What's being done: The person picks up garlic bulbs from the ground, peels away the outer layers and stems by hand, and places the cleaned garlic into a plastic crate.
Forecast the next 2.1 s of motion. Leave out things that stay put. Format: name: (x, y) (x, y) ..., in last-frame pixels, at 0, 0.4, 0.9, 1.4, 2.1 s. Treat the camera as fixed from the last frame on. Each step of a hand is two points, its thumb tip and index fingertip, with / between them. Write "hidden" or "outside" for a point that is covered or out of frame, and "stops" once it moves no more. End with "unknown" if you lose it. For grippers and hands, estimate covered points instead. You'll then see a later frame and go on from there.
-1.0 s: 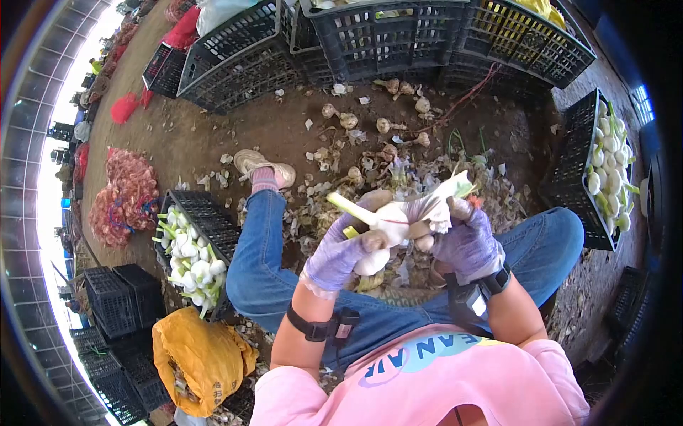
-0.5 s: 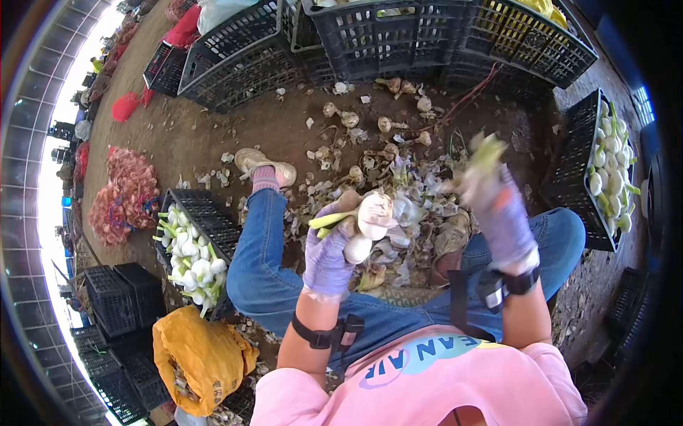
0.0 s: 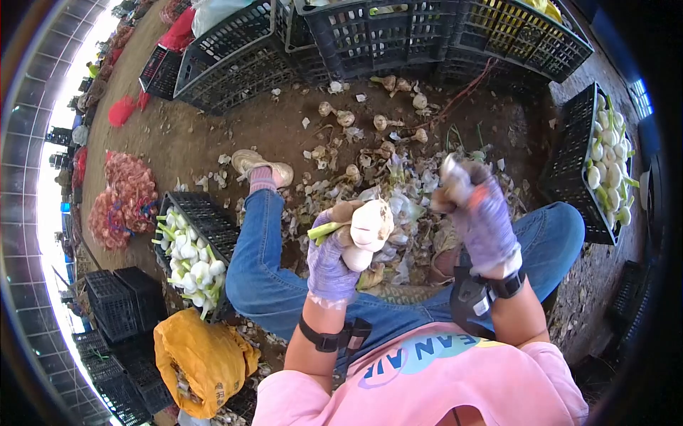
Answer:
large garlic bulb with green stem: (370, 224) (377, 218) (501, 196) (617, 167) hidden
small peeled garlic bulb: (357, 257) (360, 249) (488, 225) hidden hidden
small knife with orange handle: (473, 192) (424, 257) (507, 214) hidden hidden
left hand: (354, 237)/(355, 206) (357, 222)/(359, 199) (500, 251)/(487, 195) (423, 183)/(404, 166) (356, 175)/(357, 161)
right hand: (458, 185)/(450, 173) (402, 262)/(397, 248) (505, 199)/(484, 189) (614, 170)/(628, 163) (617, 162)/(626, 154)

